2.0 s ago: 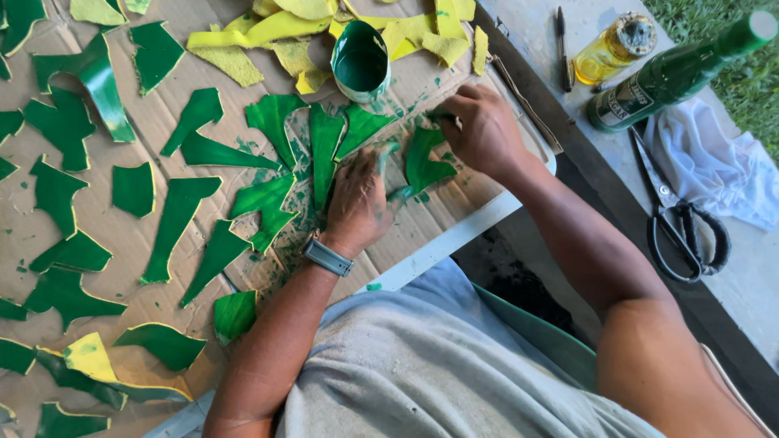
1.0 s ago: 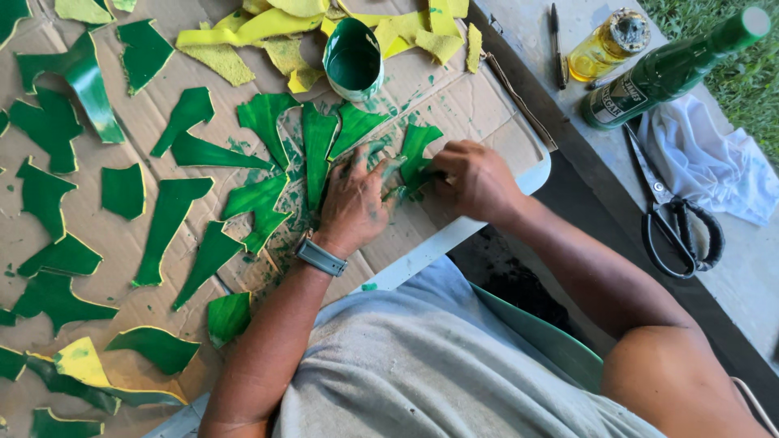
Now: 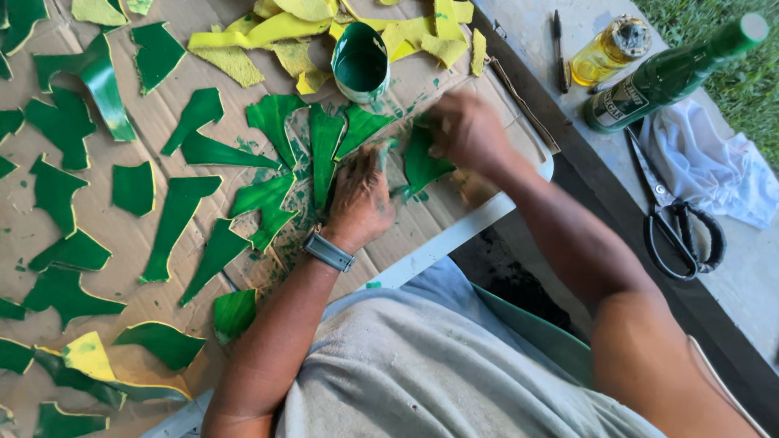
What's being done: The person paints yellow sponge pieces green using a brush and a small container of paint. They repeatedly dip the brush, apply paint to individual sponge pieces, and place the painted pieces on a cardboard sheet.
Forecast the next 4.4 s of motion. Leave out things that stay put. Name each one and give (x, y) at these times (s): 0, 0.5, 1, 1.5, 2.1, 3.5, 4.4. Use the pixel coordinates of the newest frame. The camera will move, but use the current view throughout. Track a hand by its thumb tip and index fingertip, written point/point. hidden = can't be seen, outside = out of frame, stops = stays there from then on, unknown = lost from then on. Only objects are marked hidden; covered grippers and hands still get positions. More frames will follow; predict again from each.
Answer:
paint-soaked green sponge dauber: (427, 122) (449, 152) (497, 98) (484, 104) (461, 125) (463, 128) (459, 136)
notched green sponge piece: (421, 163) (420, 158) (423, 114) stops
left hand: (391, 199)/(378, 148) (400, 201)/(390, 154) (412, 196)/(386, 164) (410, 153)/(402, 142) (284, 355)/(273, 330) (211, 305)/(156, 272) (260, 280)/(224, 258)
right hand: (432, 142)/(427, 126) (454, 169)/(443, 157) (495, 106)/(498, 96) (486, 117)/(484, 105) (471, 118)/(467, 120) (471, 120)/(469, 123) (469, 127)/(463, 127)

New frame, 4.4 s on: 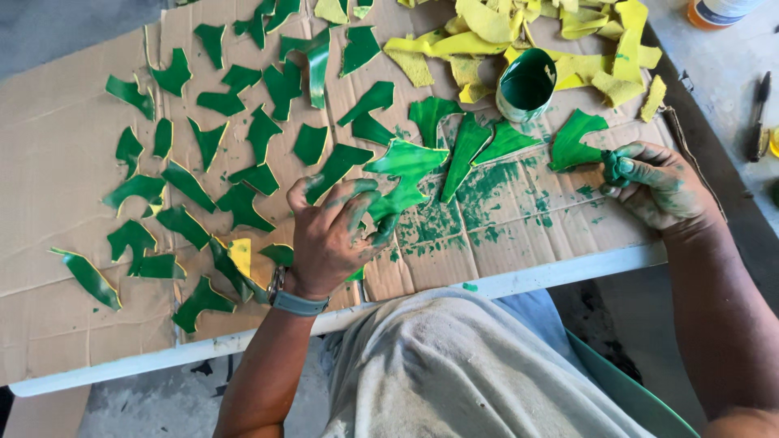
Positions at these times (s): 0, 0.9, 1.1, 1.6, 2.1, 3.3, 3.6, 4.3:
paint-soaked green sponge dauber: (615, 169) (629, 168) (633, 169) stops
zigzag green sponge piece: (403, 174) (378, 185) (369, 189) (387, 193) (403, 197) stops
left hand: (388, 223)/(372, 195) (462, 195)/(443, 178) (455, 191)/(438, 172) (462, 194)/(434, 164) (457, 26)/outside outside outside outside
right hand: (630, 163)/(623, 160) (645, 167)/(636, 160) stops

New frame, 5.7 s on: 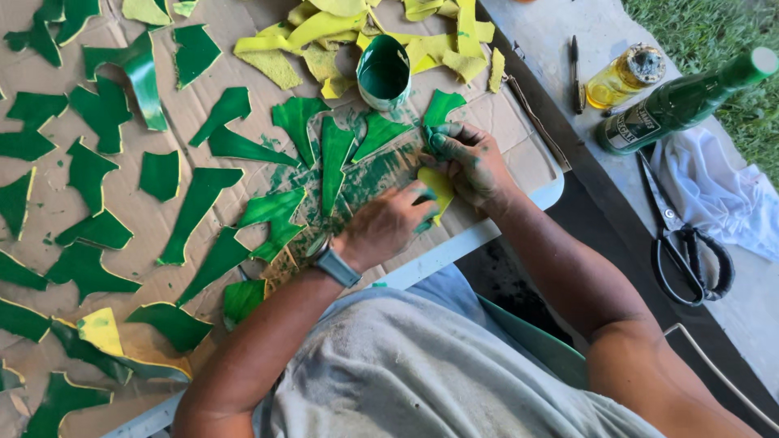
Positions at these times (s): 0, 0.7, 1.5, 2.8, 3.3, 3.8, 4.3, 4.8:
paint-soaked green sponge dauber: (435, 142) (434, 139) (434, 132) (440, 131) (442, 135) (580, 54) (566, 75) (570, 82)
small jagged yellow sponge piece: (436, 190) (435, 190) (436, 186) (436, 187) (431, 178) (394, 164) (441, 185) (441, 185)
left hand: (418, 217)/(435, 207) (424, 219)/(433, 205) (445, 230)/(444, 194) (427, 220)/(438, 195) (453, 214)/(437, 191) (438, 214)/(456, 184) (450, 168)/(439, 95) (458, 138)/(444, 70)
right hand: (442, 136)/(436, 131) (439, 133)/(435, 129) (441, 131)/(436, 126) (450, 124)/(441, 119) (450, 131)/(443, 125) (597, 51)/(593, 57) (579, 74)/(579, 70) (578, 79)/(582, 76)

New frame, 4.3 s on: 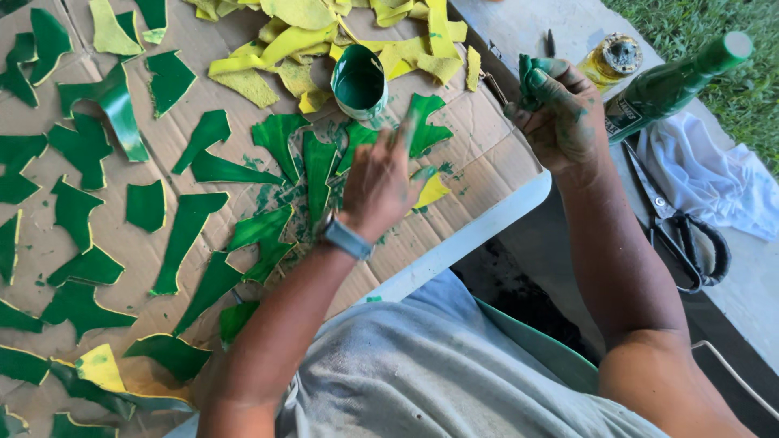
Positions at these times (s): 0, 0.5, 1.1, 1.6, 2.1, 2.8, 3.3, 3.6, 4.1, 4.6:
paint-soaked green sponge dauber: (531, 80) (536, 87) (545, 75) (522, 85) (531, 82) (522, 82) (435, 189) (625, 87) (716, 75) (483, 65)
notched green sponge piece: (425, 125) (416, 119) (258, 109) (184, 69) (193, 79) stops
small jagged yellow sponge piece: (430, 191) (430, 191) (430, 191) (430, 191) (430, 191) (421, 202) (415, 182) (473, 201) (535, 284) (453, 161)
left hand: (428, 179)/(409, 109) (435, 147)/(414, 83) (335, 119)/(282, 67) (235, 102)/(177, 37) (384, 208)/(388, 163) (399, 215)/(410, 193) (408, 171)/(393, 157) (462, 222)/(479, 188) (491, 304)/(512, 262) (452, 136)/(436, 138)
right hand: (543, 78)/(543, 75) (543, 83)/(546, 80) (548, 78)/(552, 91) (529, 84)/(533, 89) (538, 78)/(537, 76) (530, 78)/(529, 73) (440, 185)/(436, 184) (656, 89)/(634, 84) (752, 80)/(750, 74) (487, 73)/(492, 63)

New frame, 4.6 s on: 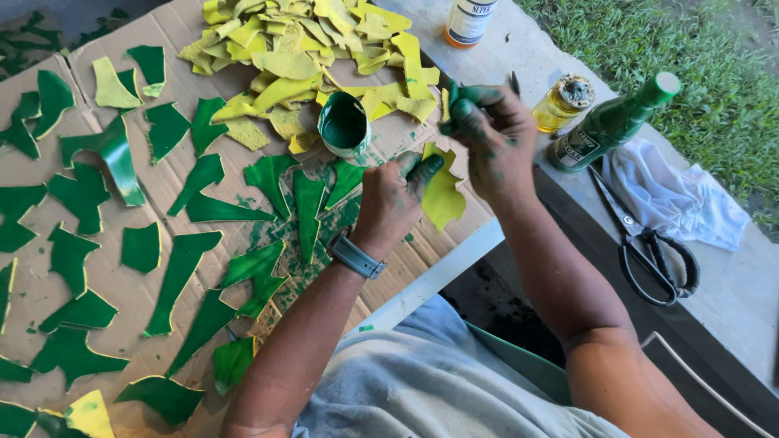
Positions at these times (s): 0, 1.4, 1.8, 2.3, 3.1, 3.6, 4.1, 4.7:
paint-soaked green sponge dauber: (460, 101) (432, 102) (443, 93) (442, 98) (441, 105) (447, 99) (543, 49) (512, 86)
small jagged yellow sponge piece: (441, 189) (427, 217) (438, 202) (443, 202) (447, 201) (454, 202) (542, 163) (462, 229)
left hand: (437, 164)/(423, 167) (449, 179)/(437, 190) (459, 183)/(445, 191) (449, 194)/(444, 196) (462, 225)/(459, 208) (446, 234)/(453, 228) (451, 249)/(449, 241) (452, 229)/(463, 203)
right hand: (464, 108)/(468, 100) (443, 108)/(440, 102) (452, 99)/(448, 93) (453, 103)/(448, 94) (453, 102)/(454, 99) (457, 98)/(456, 94) (555, 61)/(555, 61) (522, 82)/(529, 79)

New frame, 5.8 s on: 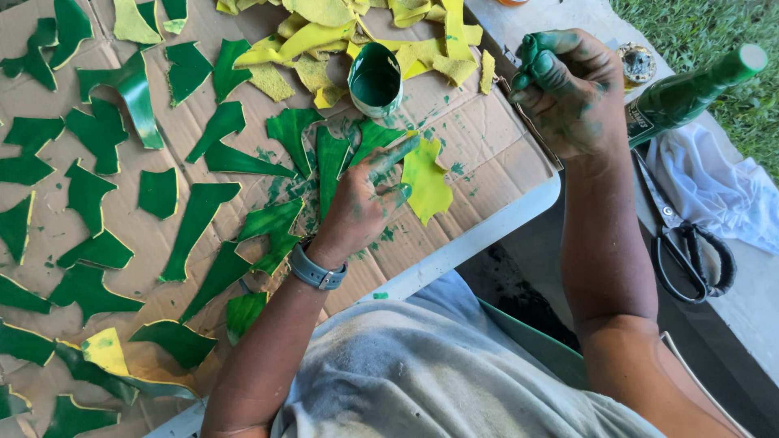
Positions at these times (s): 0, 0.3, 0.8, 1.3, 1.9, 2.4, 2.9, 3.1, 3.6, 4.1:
paint-soaked green sponge dauber: (532, 58) (482, 67) (465, 75) (451, 82) (407, 164) (410, 174) (407, 192) (395, 202) (401, 192) (425, 169)
small jagged yellow sponge piece: (426, 179) (422, 209) (419, 204) (404, 174) (398, 182) (402, 180) (405, 187) (405, 174) stops
left hand: (407, 191)/(409, 153) (414, 184)/(409, 174) (390, 195)/(393, 176) (391, 190)/(392, 169) (382, 203)/(382, 185) (380, 211)/(373, 170) (369, 222)/(382, 193) (369, 204)/(379, 184) (371, 204)/(380, 179) (380, 208)/(379, 182)
right hand: (545, 55)/(539, 45) (485, 66)/(482, 54) (380, 67)/(379, 75) (455, 91)/(449, 74) (413, 161)/(411, 155) (413, 183)/(415, 176) (413, 202)/(409, 195) (412, 214)/(400, 203) (422, 207)/(411, 201) (437, 181)/(434, 172)

